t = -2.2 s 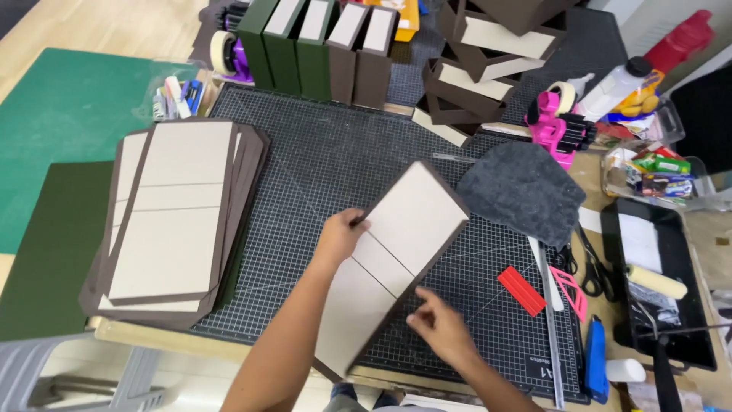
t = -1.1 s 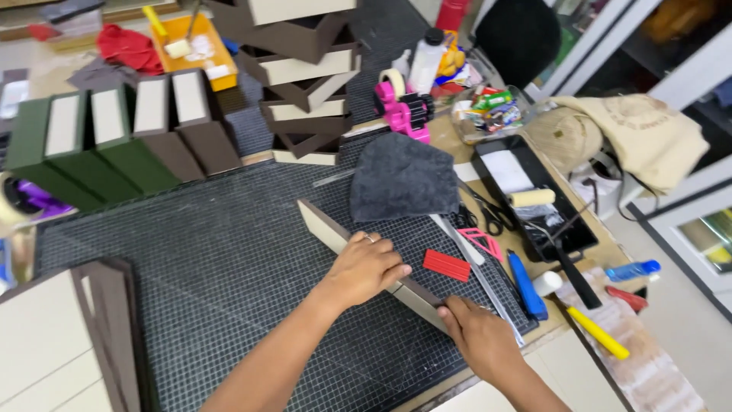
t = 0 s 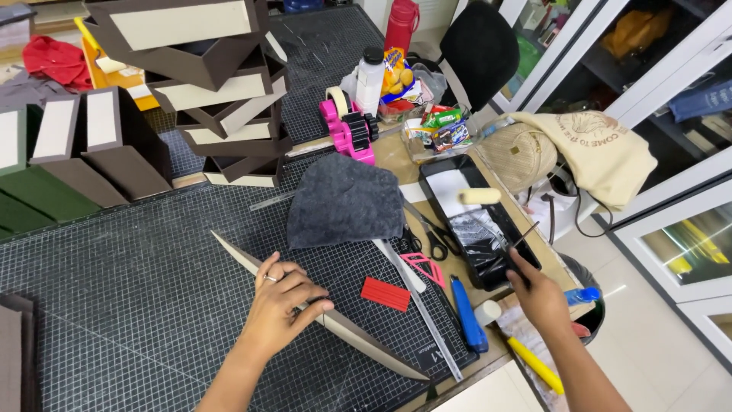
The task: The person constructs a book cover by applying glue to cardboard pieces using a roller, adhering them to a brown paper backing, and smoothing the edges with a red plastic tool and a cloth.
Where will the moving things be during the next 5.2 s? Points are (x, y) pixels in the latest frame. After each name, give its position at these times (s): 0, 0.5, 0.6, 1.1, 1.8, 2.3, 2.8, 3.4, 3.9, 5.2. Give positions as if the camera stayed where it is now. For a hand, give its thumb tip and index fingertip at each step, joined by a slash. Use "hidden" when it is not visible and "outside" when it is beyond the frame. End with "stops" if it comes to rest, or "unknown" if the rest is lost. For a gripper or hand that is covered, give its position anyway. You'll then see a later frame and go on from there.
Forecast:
cream glue roller with black handle: (498, 231) (472, 207) (483, 213) (486, 230) (490, 238) (482, 228) (490, 215) (460, 396) (494, 404) (356, 344)
left hand: (331, 306)/(327, 298) (328, 313)/(324, 300) (329, 313)/(325, 301) (327, 316)/(323, 303) (324, 320)/(320, 309) (329, 312)/(326, 310) (329, 315)/(320, 305) (328, 293)/(323, 299) (332, 321)/(325, 305) (280, 282)/(282, 269)
right hand: (509, 273)/(512, 249) (487, 231)/(485, 217) (501, 234)/(500, 221) (509, 252)/(505, 235) (515, 255)/(508, 243) (508, 241)/(502, 228) (520, 245)/(515, 224) outside outside/(550, 411) (430, 375)/(402, 343)

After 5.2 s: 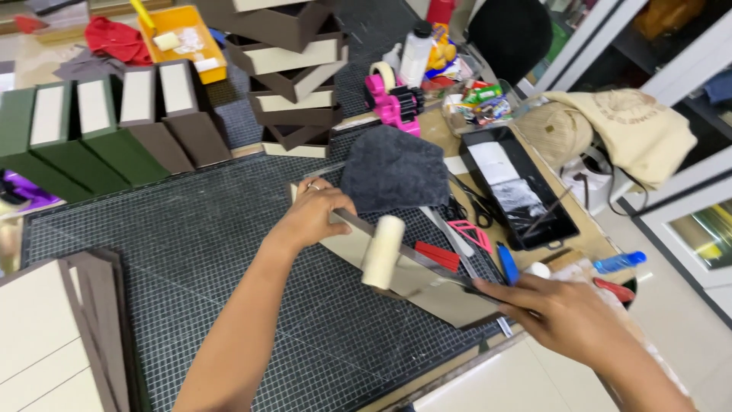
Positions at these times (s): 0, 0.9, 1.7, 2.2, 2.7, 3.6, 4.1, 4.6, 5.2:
brown paper-covered cardboard book cover: (391, 265) (370, 253) (372, 254) (367, 253) (376, 258) (379, 258) stops
cream glue roller with black handle: (435, 280) (353, 236) (331, 222) (322, 212) (423, 267) (475, 299) (492, 300) (464, 267) (494, 286)
left hand: (349, 234)/(352, 221) (302, 202)/(309, 192) (304, 203)/(310, 189) (300, 201)/(307, 189) (299, 206)/(305, 194) (353, 236)/(363, 230) (379, 249)/(378, 242) (380, 247)/(380, 238) (378, 244)/(380, 236)
right hand: (504, 308)/(476, 280) (421, 269)/(399, 238) (398, 250)/(376, 228) (394, 244)/(372, 217) (502, 301)/(475, 265) (548, 347)/(520, 307) (570, 352)/(542, 308) (530, 314)/(510, 281) (568, 334)/(543, 294)

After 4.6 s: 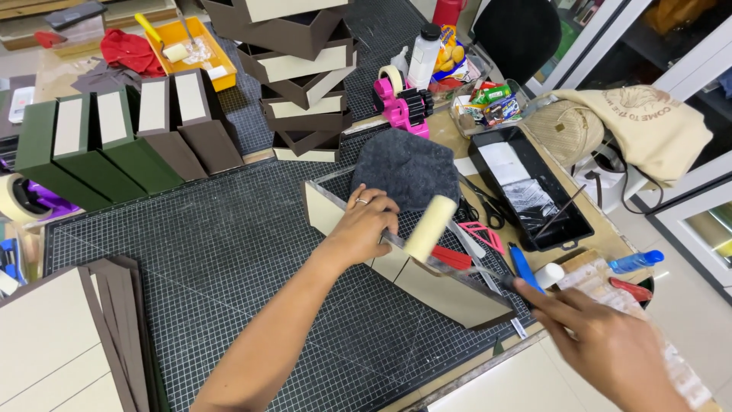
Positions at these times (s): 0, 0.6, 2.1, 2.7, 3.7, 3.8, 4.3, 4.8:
brown paper-covered cardboard book cover: (392, 261) (394, 260) (394, 260) (397, 257) (391, 259) (376, 260) (317, 291) (256, 337)
cream glue roller with black handle: (475, 268) (506, 287) (592, 310) (612, 264) (553, 222) stops
left hand: (389, 250)/(389, 241) (387, 247)/(389, 239) (390, 246)/(391, 240) (390, 245)/(391, 240) (388, 246)/(383, 224) (392, 270)/(370, 220) (353, 384)/(280, 394) outside
right hand: (543, 314)/(521, 281) (582, 334)/(555, 294) (668, 377)/(642, 326) (661, 322)/(648, 286) (462, 324)/(462, 312) (451, 324)/(448, 308) (382, 375)/(356, 340) (421, 188)/(441, 179)

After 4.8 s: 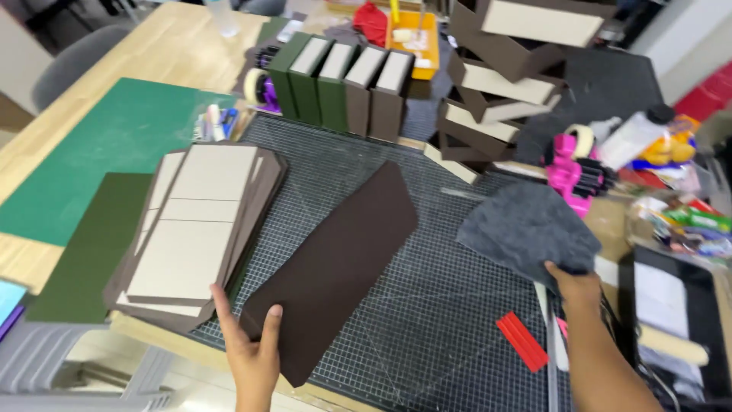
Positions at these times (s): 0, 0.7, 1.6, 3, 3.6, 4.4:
brown paper-covered cardboard book cover: (332, 269) (360, 250) (346, 269) (371, 297) (364, 299) (390, 299)
dark grey cloth: (530, 231) (354, 326) (483, 198) (565, 130) (537, 256) (537, 256)
left hand: (274, 310)/(212, 289) (319, 301)/(251, 260) (303, 312)/(222, 276) (300, 334)/(248, 281) (270, 325)/(245, 274) (286, 309)/(240, 282)
right hand: (545, 263)/(574, 270) (348, 310)/(356, 298) (517, 181)/(536, 183) (646, 155)/(677, 146) (452, 247)/(470, 202) (494, 259)/(515, 252)

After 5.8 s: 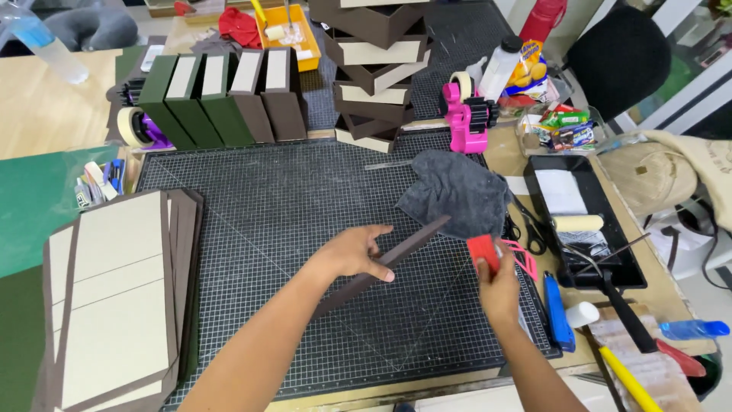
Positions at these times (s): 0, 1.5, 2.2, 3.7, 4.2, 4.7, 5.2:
brown paper-covered cardboard book cover: (383, 265) (331, 304) (323, 302) (315, 302) (319, 317) (324, 306) (318, 315)
red plastic squeegee: (484, 253) (278, 340) (225, 385) (467, 333) stops
left hand: (391, 279)/(388, 233) (318, 336)/(320, 275) (263, 382)/(271, 360) (215, 359)/(223, 341) (374, 319)/(373, 312) (382, 297)/(381, 295) (389, 306)/(383, 304)
right hand: (482, 261)/(497, 243) (320, 324)/(320, 288) (274, 371)/(266, 328) (409, 261)/(416, 218) (424, 284)/(431, 243) (434, 291)/(435, 250) (430, 302)/(437, 264)

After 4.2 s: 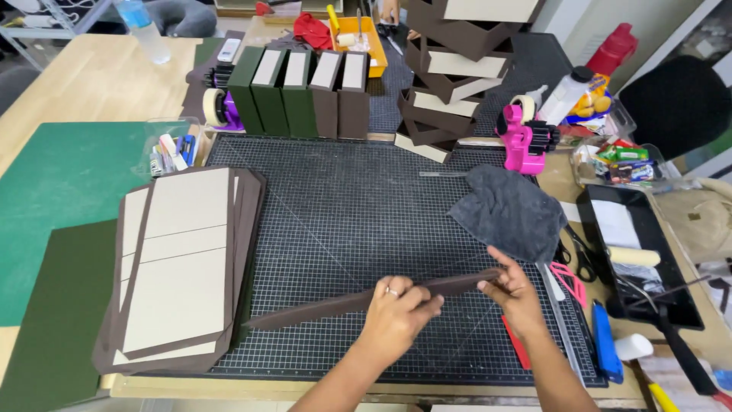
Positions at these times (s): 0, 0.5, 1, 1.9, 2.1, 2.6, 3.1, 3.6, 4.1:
left hand: (440, 307)/(441, 299) (449, 287)/(447, 286) (455, 297)/(446, 295) (452, 299)/(441, 292) (452, 297)/(441, 293) (419, 300)/(405, 295) (387, 295)/(383, 286) (360, 288)/(356, 281) (340, 287)/(338, 269)
right hand: (480, 286)/(490, 248) (486, 295)/(492, 256) (488, 303)/(501, 266) (496, 297)/(492, 290) (485, 302)/(480, 274) (454, 290)/(447, 287) (421, 285)/(417, 281) (395, 283)/(389, 277) (362, 290)/(361, 282)

